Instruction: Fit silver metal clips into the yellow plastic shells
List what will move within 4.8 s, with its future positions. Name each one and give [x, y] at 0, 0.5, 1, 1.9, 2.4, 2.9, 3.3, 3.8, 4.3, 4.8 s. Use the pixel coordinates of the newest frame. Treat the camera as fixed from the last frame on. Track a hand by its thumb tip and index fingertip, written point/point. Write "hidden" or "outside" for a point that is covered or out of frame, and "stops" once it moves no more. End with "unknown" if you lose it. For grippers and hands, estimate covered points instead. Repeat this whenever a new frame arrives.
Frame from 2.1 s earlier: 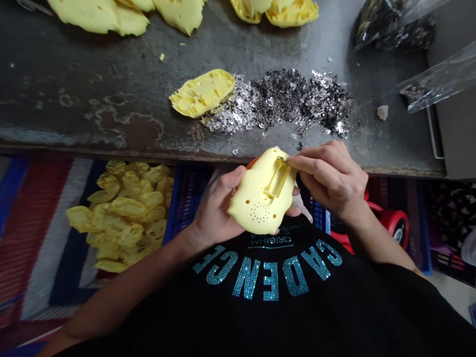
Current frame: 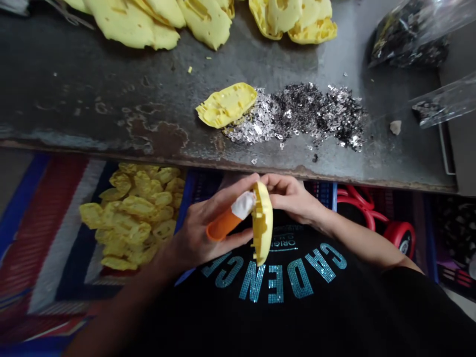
yellow plastic shell: [262, 222] [188, 175] [255, 194] [273, 199] [273, 199] [279, 200] [282, 195] [269, 192] [254, 182] [254, 183]
silver metal clip: hidden [254, 162] [265, 174] [278, 182] [275, 185] hidden hidden hidden hidden hidden
right hand: [256, 211]/[255, 199] [258, 158]/[260, 163] [262, 180]/[268, 180] [280, 185]/[284, 186] [271, 194]/[278, 190] [284, 193]/[276, 165] [285, 192]/[282, 163] [271, 191]/[270, 160] [297, 136]/[297, 134] [294, 133]/[294, 137]

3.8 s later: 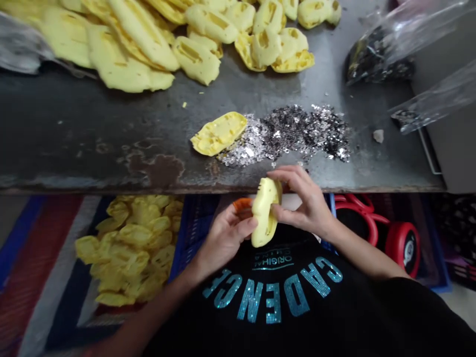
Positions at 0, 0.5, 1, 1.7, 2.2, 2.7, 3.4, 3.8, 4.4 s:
yellow plastic shell: [266, 211] [258, 201] [256, 202] [260, 204] [260, 203] [261, 203] [263, 207] [265, 210] [265, 239]
silver metal clip: hidden hidden hidden hidden [289, 174] [288, 174] [287, 174] [286, 179] [271, 204]
left hand: [258, 220]/[260, 206] [230, 199]/[253, 182] [231, 200]/[251, 180] [241, 202]/[257, 186] [245, 200]/[256, 177] [238, 196]/[261, 179] [248, 196]/[265, 179] [249, 199]/[270, 179] [250, 206]/[280, 203]
right hand: [267, 210]/[263, 181] [288, 152]/[288, 151] [285, 149]/[286, 153] [282, 151]/[279, 151] [301, 168]/[293, 164] [294, 169]/[294, 170] [292, 170]/[288, 169] [287, 178]/[286, 178] [277, 212]/[275, 208]

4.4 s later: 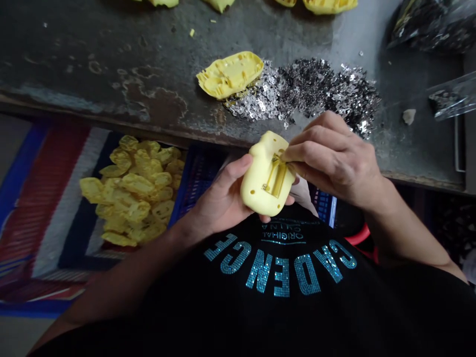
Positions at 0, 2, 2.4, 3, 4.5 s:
yellow plastic shell: [269, 175] [88, 174] [65, 177] hidden hidden
yellow plastic shell: [231, 75] [221, 77] [231, 38] [290, 215] [270, 173]
left hand: [254, 150]/[287, 160] [116, 183]/[134, 160] [162, 154]/[156, 129] [274, 229]/[284, 210] [250, 158]/[277, 154]
right hand: [283, 164]/[279, 167] [227, 113]/[218, 89] [242, 16]/[247, 39] [277, 227]/[267, 215] [329, 128]/[324, 130]

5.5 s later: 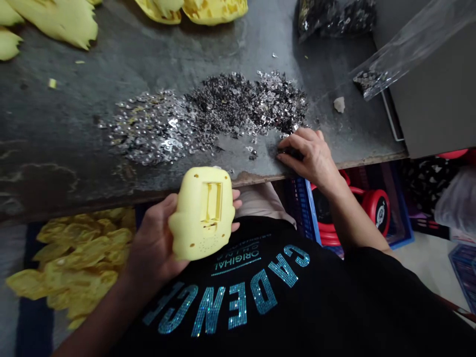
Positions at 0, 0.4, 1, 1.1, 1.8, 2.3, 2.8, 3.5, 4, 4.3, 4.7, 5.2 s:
yellow plastic shell: [203, 213] [206, 211] [215, 226] [205, 235] [210, 244] [217, 238] [217, 238] [217, 238] [223, 238] [223, 238] [227, 237] [228, 239]
silver metal clip: [280, 152] [282, 152] [213, 195] [208, 196] [216, 207] [222, 210] [218, 208] [227, 204] [236, 208] stops
left hand: [186, 188]/[217, 186] [177, 185]/[221, 183] [181, 200]/[224, 182] [179, 206]/[231, 188] [190, 205]/[238, 191] [196, 202]/[234, 186] unknown
right hand: [280, 152]/[279, 150] [285, 154]/[280, 151] [221, 199]/[219, 196] [219, 202]/[213, 200] [229, 212]/[212, 214] [236, 218]/[214, 218] [233, 213]/[211, 215] [236, 206]/[232, 209] [249, 206]/[246, 214] [236, 207]/[248, 202] [242, 207]/[252, 205] [247, 205]/[250, 205]

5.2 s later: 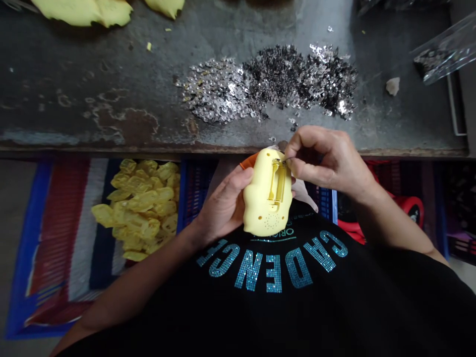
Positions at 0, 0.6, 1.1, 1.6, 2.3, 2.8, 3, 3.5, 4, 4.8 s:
left hand: [256, 164]/[273, 157] [252, 165]/[271, 159] [256, 165]/[272, 158] [257, 166]/[275, 157] [260, 169]/[274, 157] [254, 165]/[277, 158] [255, 166]/[276, 154] [253, 165]/[276, 158] [252, 163]/[269, 155] [252, 166]/[266, 148]
right hand: [290, 163]/[292, 164] [294, 163]/[295, 166] [294, 163]/[296, 167] [295, 162]/[297, 165] [293, 165]/[290, 167] [285, 168]/[276, 167] [287, 165]/[280, 163] [287, 171]/[272, 165] [288, 169]/[273, 169] [284, 170]/[272, 153]

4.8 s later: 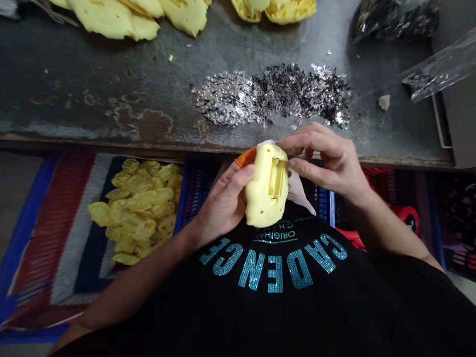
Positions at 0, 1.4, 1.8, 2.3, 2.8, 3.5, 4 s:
yellow plastic shell: [267, 185] [257, 202] [207, 150] [240, 170] [252, 182] [255, 182] [259, 179]
silver metal clip: hidden hidden [276, 144] [264, 149] [262, 163] [268, 167] [269, 165]
left hand: [257, 163]/[269, 149] [249, 211]/[257, 160] [193, 167]/[222, 137] [210, 140]/[264, 154] [243, 152]/[271, 163] [243, 151]/[275, 161] [241, 157]/[274, 155]
right hand: [285, 168]/[275, 153] [260, 183]/[261, 176] [280, 143]/[278, 142] [267, 154]/[263, 156] [269, 170]/[264, 170] [284, 175]/[269, 173] [285, 180]/[265, 173]

